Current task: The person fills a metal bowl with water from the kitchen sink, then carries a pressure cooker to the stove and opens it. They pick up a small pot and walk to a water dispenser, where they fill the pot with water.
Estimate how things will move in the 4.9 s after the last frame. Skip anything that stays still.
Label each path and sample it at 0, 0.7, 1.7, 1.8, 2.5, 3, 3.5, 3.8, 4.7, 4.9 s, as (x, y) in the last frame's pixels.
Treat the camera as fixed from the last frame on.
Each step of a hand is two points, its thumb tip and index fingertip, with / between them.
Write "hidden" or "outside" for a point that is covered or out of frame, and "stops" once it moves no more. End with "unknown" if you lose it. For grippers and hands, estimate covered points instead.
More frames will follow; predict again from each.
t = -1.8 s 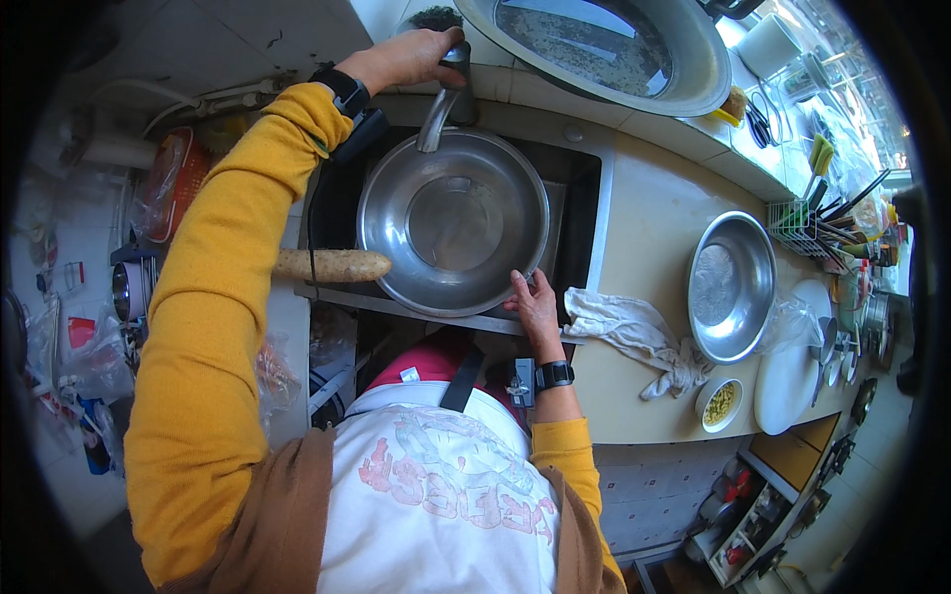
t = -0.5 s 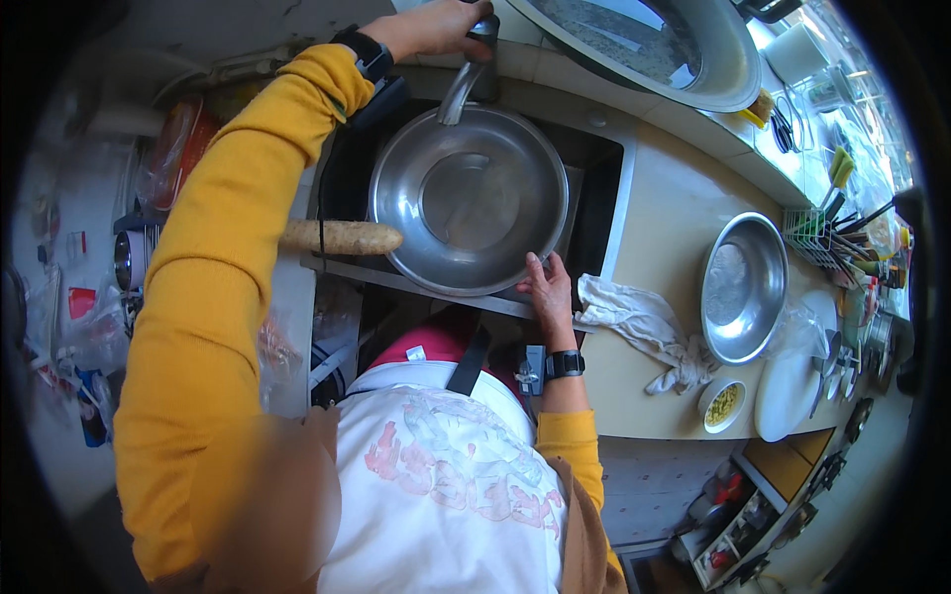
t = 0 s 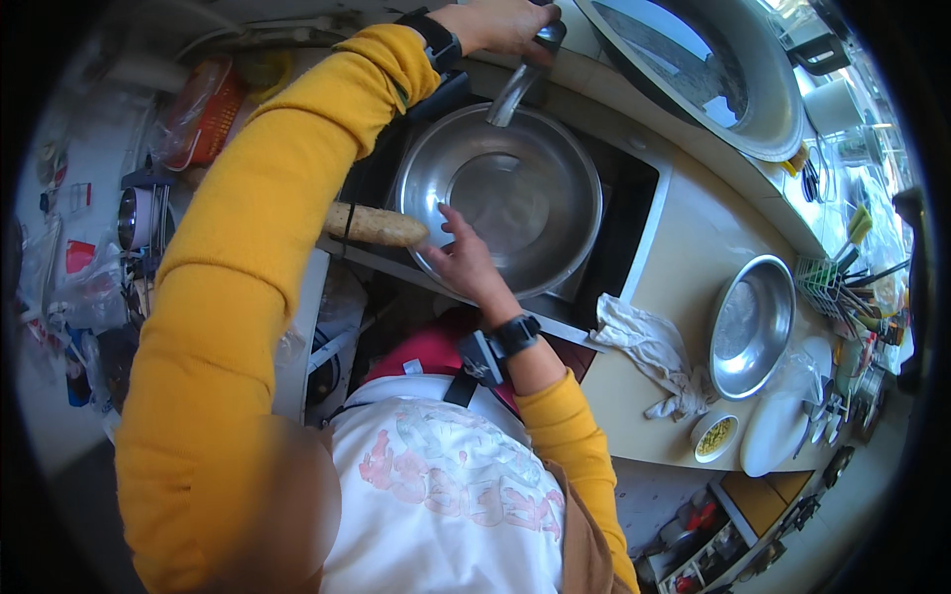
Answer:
long tan yam: (361, 223) (350, 237) stops
right hand: (425, 246)/(444, 205) (390, 269)/(392, 236) (392, 270)/(402, 225) (399, 268)/(413, 221) (414, 276)/(432, 229) (437, 274)/(457, 228) (443, 277)/(463, 232) unknown

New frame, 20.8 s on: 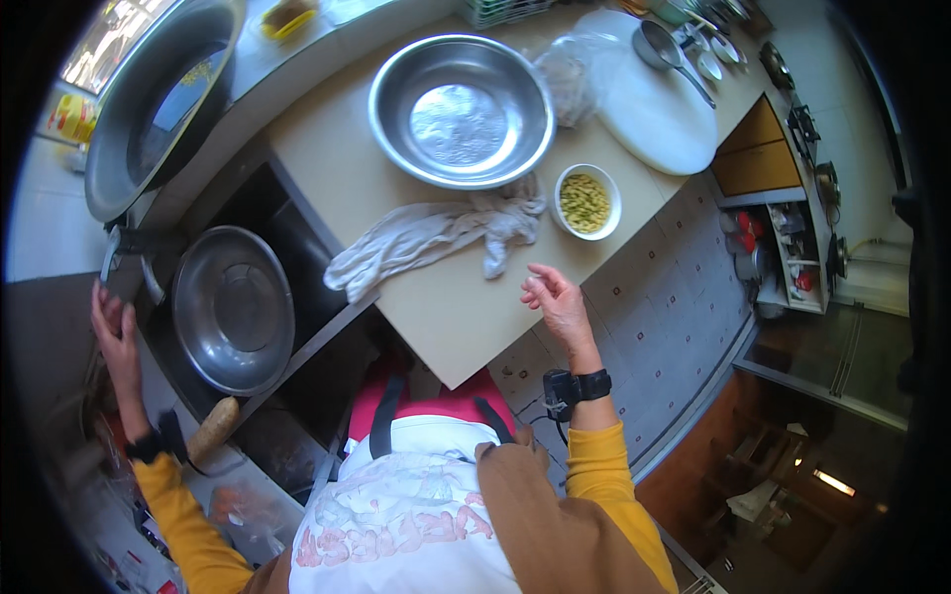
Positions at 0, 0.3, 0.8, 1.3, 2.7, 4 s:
left hand: (125, 309)/(100, 284) (295, 379)/(262, 340) (402, 414)/(394, 377) (499, 384)/(501, 349) (761, 324)/(760, 315) (795, 327)/(793, 320)
right hand: (530, 280)/(528, 267) (587, 240)/(585, 235) (587, 223)/(581, 214) (614, 317)/(604, 314) (670, 407)/(664, 411) (750, 376)/(746, 378)

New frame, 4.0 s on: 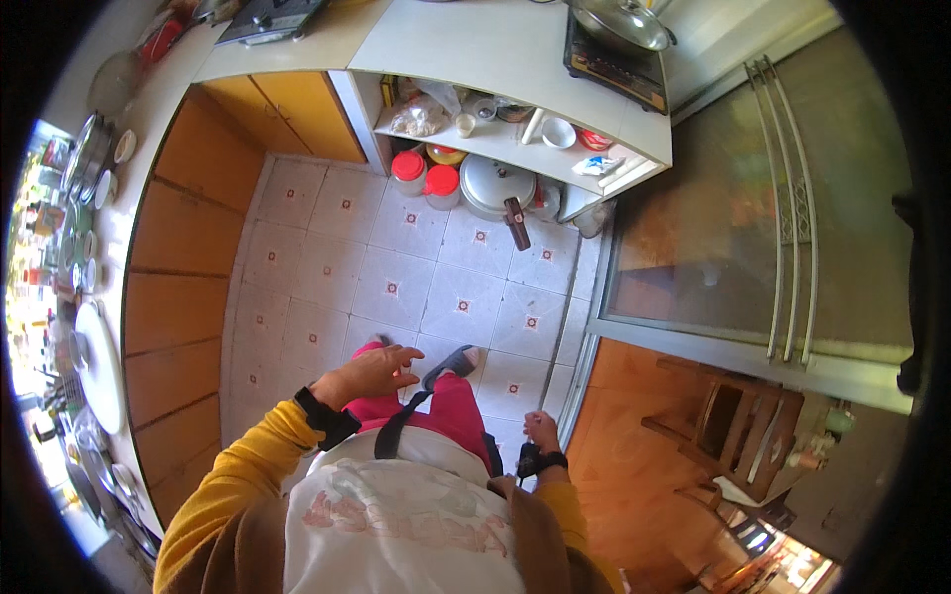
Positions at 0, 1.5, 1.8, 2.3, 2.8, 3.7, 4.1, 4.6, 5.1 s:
silver pressure cooker with brown handle: (496, 181) (496, 182) (496, 184) (495, 223) (495, 221) (486, 242) (423, 274) (277, 234) (182, 213)
left hand: (416, 383)/(422, 358) (479, 301)/(477, 300) (478, 300)/(475, 301) (481, 303)/(477, 300) (497, 278)/(500, 285) (467, 327)/(465, 323) (426, 392)/(424, 384) (293, 363)/(302, 359) (205, 325)/(224, 328)
right hand: (525, 415)/(527, 416) (519, 251)/(529, 238) (516, 254)/(524, 246) (490, 304)/(500, 299) (538, 220)/(543, 225) (545, 237)/(537, 247) (496, 247)/(490, 264) (331, 161)/(336, 176) (198, 127)/(211, 137)

